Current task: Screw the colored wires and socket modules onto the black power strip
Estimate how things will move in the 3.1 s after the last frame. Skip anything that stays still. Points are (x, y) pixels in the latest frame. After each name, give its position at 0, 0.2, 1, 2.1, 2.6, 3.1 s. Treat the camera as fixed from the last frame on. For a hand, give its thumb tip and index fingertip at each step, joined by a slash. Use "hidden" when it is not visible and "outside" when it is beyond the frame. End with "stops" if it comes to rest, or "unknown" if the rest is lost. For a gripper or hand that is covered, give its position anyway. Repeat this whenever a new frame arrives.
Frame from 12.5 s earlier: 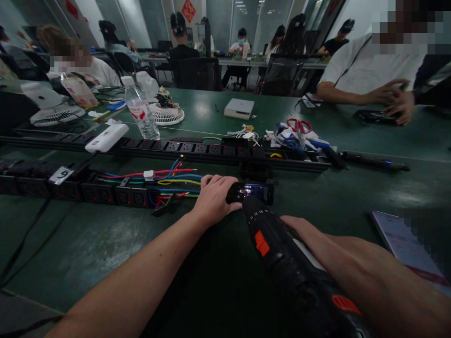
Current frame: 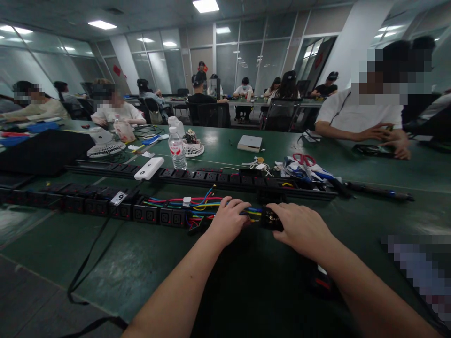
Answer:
black and orange cordless drill: (321, 276) (321, 276) (321, 276) (321, 276) (321, 276) (321, 263)
black terminal module: (273, 220) (275, 220) (273, 232) (274, 238) (272, 243) (280, 246)
left hand: (250, 222)/(249, 222) (246, 216)/(245, 218) (257, 220)/(254, 222) (259, 229)/(260, 228) (258, 232)/(255, 233) (260, 237)/(265, 224)
right hand: (275, 227)/(270, 209) (276, 229)/(271, 209) (271, 242)/(267, 227) (271, 252)/(271, 236) (274, 265)/(270, 232) (344, 288)/(328, 251)

